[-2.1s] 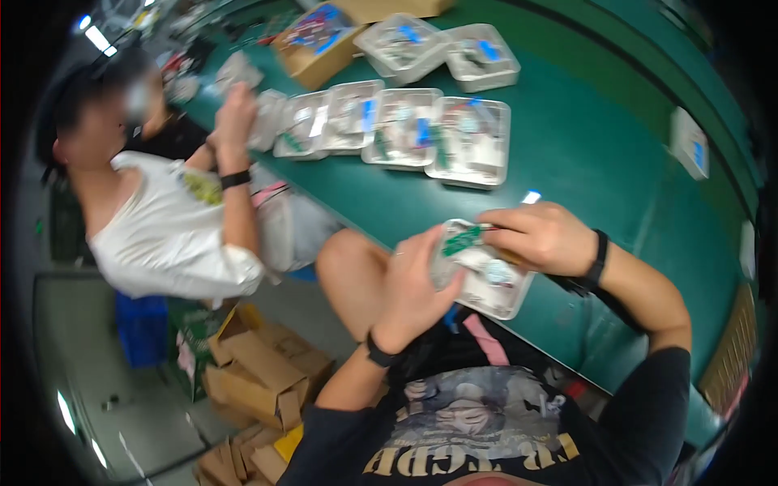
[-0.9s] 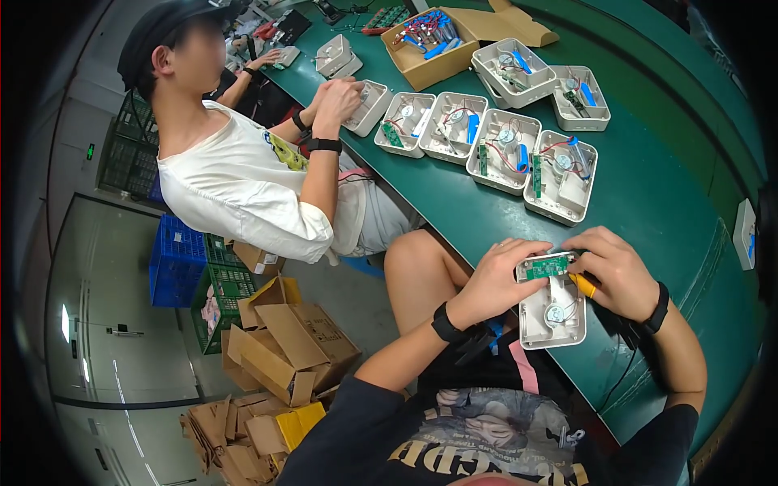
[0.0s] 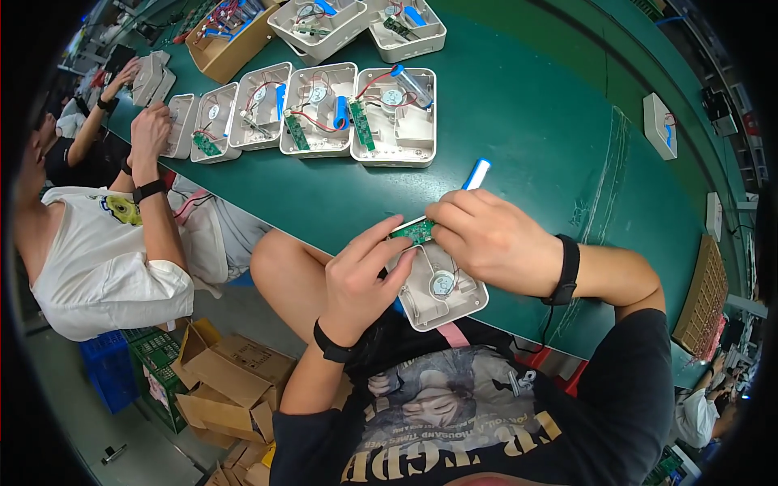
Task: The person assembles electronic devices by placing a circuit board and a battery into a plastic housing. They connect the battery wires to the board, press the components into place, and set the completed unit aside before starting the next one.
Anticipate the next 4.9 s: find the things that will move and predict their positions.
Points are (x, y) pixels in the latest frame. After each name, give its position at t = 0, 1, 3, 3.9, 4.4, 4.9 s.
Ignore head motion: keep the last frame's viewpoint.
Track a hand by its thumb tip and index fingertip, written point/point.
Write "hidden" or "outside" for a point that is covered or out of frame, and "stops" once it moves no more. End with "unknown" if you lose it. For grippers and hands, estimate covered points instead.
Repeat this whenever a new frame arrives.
white plastic housing: (438, 277) (436, 273) hidden (436, 248) stops
green circuit board: (415, 233) (413, 234) hidden (399, 221) stops
blue cylindrical battery: (477, 176) (477, 176) (477, 176) (456, 195) (466, 231) (457, 225)
right hand: (461, 250)/(450, 234) (450, 235)/(446, 228) (462, 261)/(448, 250) (461, 196)/(448, 181) (447, 231)/(438, 207) (443, 233)/(426, 211)

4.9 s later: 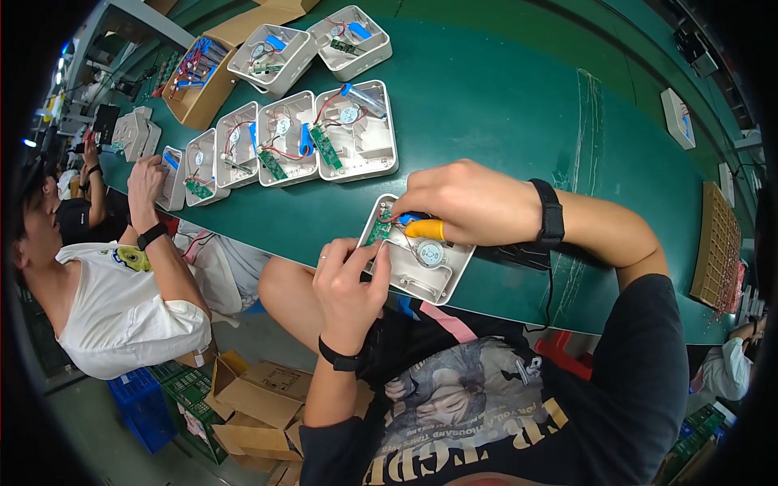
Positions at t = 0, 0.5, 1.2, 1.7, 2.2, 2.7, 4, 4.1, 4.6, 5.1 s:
white plastic housing: (416, 249) (415, 252) (415, 254) (379, 260) (285, 281) (275, 280) (274, 277) (258, 283) (439, 282) (563, 43)
green circuit board: (379, 230) (380, 230) (385, 228) (367, 226) (313, 242) (305, 242) (301, 240) (288, 244) (431, 233) hidden
blue cylindrical battery: (413, 222) (403, 222) (405, 234) (353, 251) (305, 268) (263, 282) (270, 260) (288, 258) (429, 283) (576, 47)
white plastic housing: (356, 130) (356, 130) (356, 130) (356, 130) (356, 130) (356, 130) (356, 130) (356, 130) (356, 130) (382, 187)
green circuit board: (326, 147) (326, 147) (326, 147) (326, 147) (326, 147) (326, 147) (326, 147) (326, 147) (326, 147) (347, 182)
blue cylindrical battery: (363, 100) (363, 100) (363, 100) (363, 100) (363, 100) (363, 100) (363, 100) (363, 100) (363, 100) (412, 170)
left hand: (383, 251)/(377, 248) (383, 251)/(377, 249) (385, 251)/(380, 247) (368, 250)/(361, 249) (317, 263)/(312, 260) (308, 266)/(302, 262) (300, 265)/(294, 262) (292, 266)/(285, 264) (406, 254)/(393, 235) (388, 251)/(369, 227)
right hand: (419, 232)/(399, 214) (419, 230)/(403, 215) (417, 238)/(414, 221) (401, 224)/(398, 211) (351, 256)/(336, 240) (332, 256)/(323, 244) (339, 242)/(323, 223) (347, 250)/(321, 218) (510, 274)/(487, 229) (587, 65)/(573, 61)

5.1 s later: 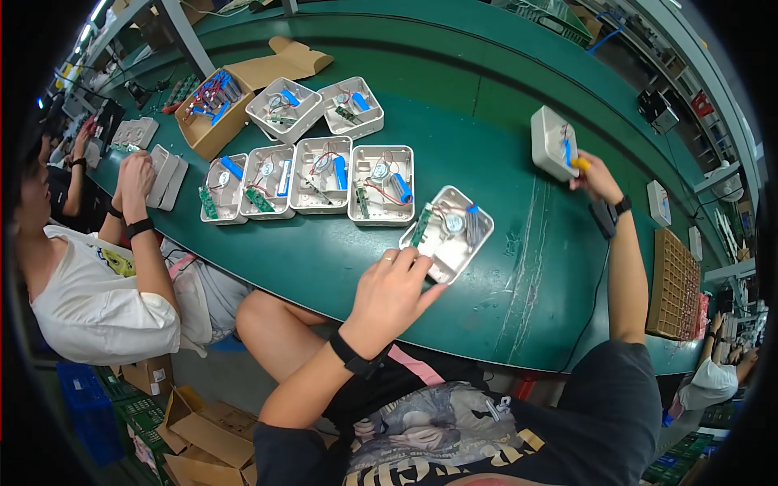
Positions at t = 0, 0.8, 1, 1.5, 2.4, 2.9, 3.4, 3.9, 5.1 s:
white plastic housing: (447, 234) (393, 278) (389, 279) (392, 282) (399, 283) (399, 303) (399, 303) (401, 303) (390, 295)
green circuit board: (421, 227) (370, 263) (376, 264) (379, 259) (382, 230) (376, 278) (379, 278) (379, 278) (371, 281)
blue cylindrical battery: (473, 225) (420, 281) (420, 283) (433, 239) hidden hidden (455, 236) stops
left hand: (434, 286)/(423, 266) (364, 279)/(356, 266) (366, 275)/(359, 264) (368, 268)/(365, 266) (374, 293)/(351, 249) (384, 297)/(368, 257) (382, 298)/(373, 287) (380, 298)/(376, 290) (374, 299)/(369, 300)
right hand: (569, 160)/(558, 157) (439, 276)/(428, 254) (426, 289)/(414, 265) (438, 245)/(420, 228) (410, 247)/(404, 234) (414, 276)/(401, 265) (416, 283)/(402, 269) (414, 283)/(402, 273) (411, 307)/(401, 291)

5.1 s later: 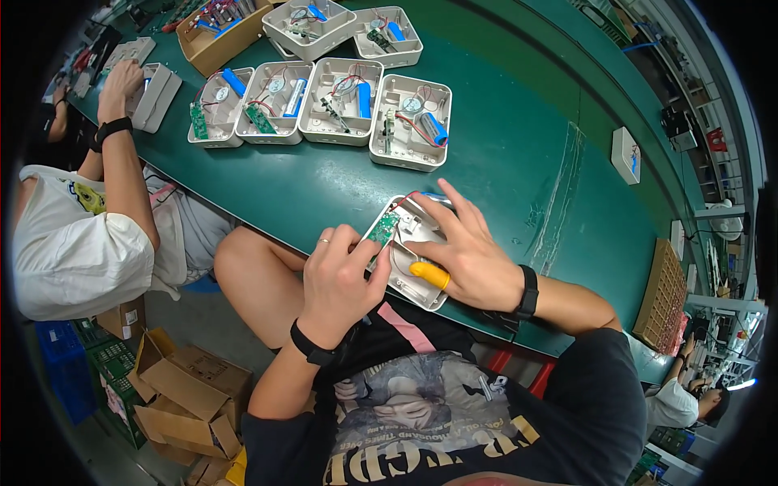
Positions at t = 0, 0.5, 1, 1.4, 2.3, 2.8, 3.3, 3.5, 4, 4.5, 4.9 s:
white plastic housing: (411, 252) (419, 260) (397, 251) (393, 253) (382, 247) (536, 164) (581, 103) stops
green circuit board: (383, 231) (380, 231) (383, 232) (382, 231) (375, 233) (524, 137) hidden hidden hidden hidden hidden
blue cylindrical battery: (438, 199) (431, 201) (431, 225) (422, 226) (408, 234) (553, 163) (591, 111) stops
white plastic housing: (411, 122) (411, 122) (411, 122) (411, 122) (411, 122) (410, 124) (403, 202) (389, 217) (380, 233) (394, 232) (393, 233)
green circuit board: (388, 132) (388, 132) (388, 132) (388, 132) (388, 132) (386, 136) (374, 201) (357, 213) (353, 214) (370, 205) (368, 216)
blue cylindrical battery: (434, 129) (434, 129) (434, 129) (434, 129) (434, 129) (431, 132) (422, 217) (405, 232) (396, 256) (412, 212) (426, 174)
left hand: (380, 251)/(374, 252) (379, 251)/(373, 251) (380, 251)/(372, 251) (382, 251)/(373, 254) (377, 251)/(369, 252) (402, 206)/(397, 178) (365, 255)/(363, 226) (347, 242)/(339, 220) (350, 227)/(345, 215) (356, 219)/(352, 215) (358, 220)/(356, 220)
right hand: (421, 268)/(413, 247) (438, 210)/(426, 189) (435, 237)/(416, 210) (440, 244)/(431, 220) (444, 235)/(433, 216) (558, 175)/(553, 178) (594, 119)/(595, 118) (526, 163)/(522, 149) (397, 261)/(398, 237) (412, 201)/(419, 199) (420, 187)/(412, 173)

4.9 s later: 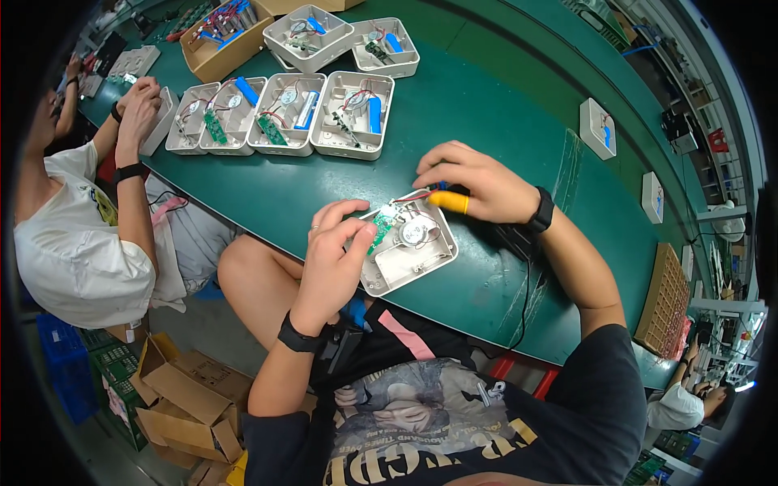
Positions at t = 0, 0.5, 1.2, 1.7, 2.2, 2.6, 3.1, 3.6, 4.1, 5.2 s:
white plastic housing: (405, 244) (401, 243) (416, 255) (418, 257) (415, 257) (408, 251) (383, 239) (311, 232) (301, 240) (294, 239)
green circuit board: (381, 227) (387, 210) (384, 227) (386, 227) (385, 225) (374, 226) (354, 222) (291, 215) (277, 219) (280, 223)
blue cylindrical battery: (439, 187) (445, 180) (455, 169) (455, 169) (455, 169) (432, 186) (417, 178) (417, 178) (329, 192) (310, 221)
left hand: (371, 231)/(368, 232) (378, 265)/(341, 221) (383, 243)/(375, 216) (382, 245)/(377, 236) (381, 245)/(378, 238) (372, 249)/(368, 243) (352, 245)/(346, 245) (289, 237)/(283, 236) (275, 242)/(269, 241) (274, 242)/(268, 243)
right hand: (432, 200)/(425, 186) (421, 213)/(410, 204) (422, 222)/(407, 210) (419, 224)/(408, 214) (421, 228)/(406, 219) (440, 201)/(427, 189) (400, 260)/(394, 226) (348, 235)/(327, 206) (334, 205)/(321, 182) (326, 239)/(315, 211)

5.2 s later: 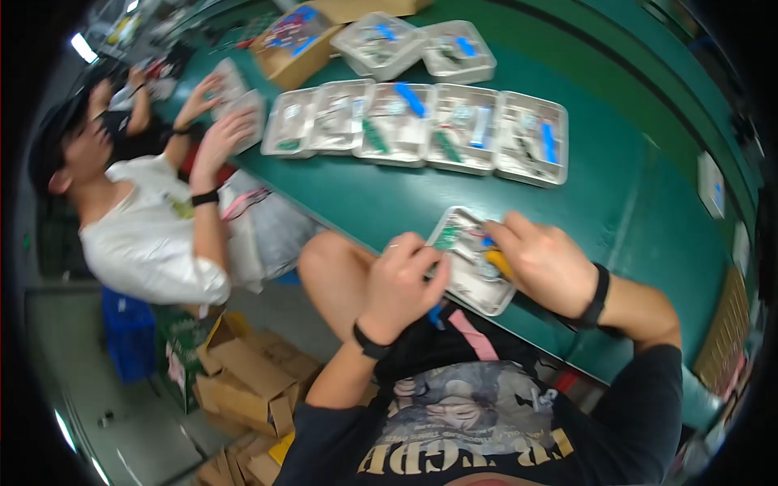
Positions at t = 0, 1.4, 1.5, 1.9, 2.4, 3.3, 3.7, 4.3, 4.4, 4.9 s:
white plastic housing: (474, 260) (488, 257) (485, 252) (564, 259) (647, 131) (662, 125) stops
green circuit board: (446, 238) (454, 236) (451, 233) (547, 228) hidden hidden hidden hidden hidden hidden
blue cylindrical battery: (490, 243) (498, 240) (497, 237) (581, 250) (660, 135) (670, 134) stops
white plastic housing: (531, 139) (531, 139) (531, 139) (531, 139) (531, 139) (531, 145) (520, 240) (505, 233) (502, 237) (506, 220)
left hand: (439, 257)/(432, 258) (440, 256)/(436, 255) (445, 253)/(440, 252) (496, 226)/(493, 192) (507, 213)/(505, 171) (432, 225)/(425, 198) (436, 223)/(428, 198) (454, 243)/(453, 230) (452, 254)/(454, 240) (469, 228)/(468, 215)
right hand: (500, 261)/(492, 233) (512, 249)/(503, 227) (516, 247)/(510, 228) (594, 255)/(593, 250) (667, 147)/(661, 143) (535, 173)/(532, 148) (514, 238)/(513, 227) (526, 249)/(528, 243) (530, 258)/(532, 251) (539, 234)/(535, 220)

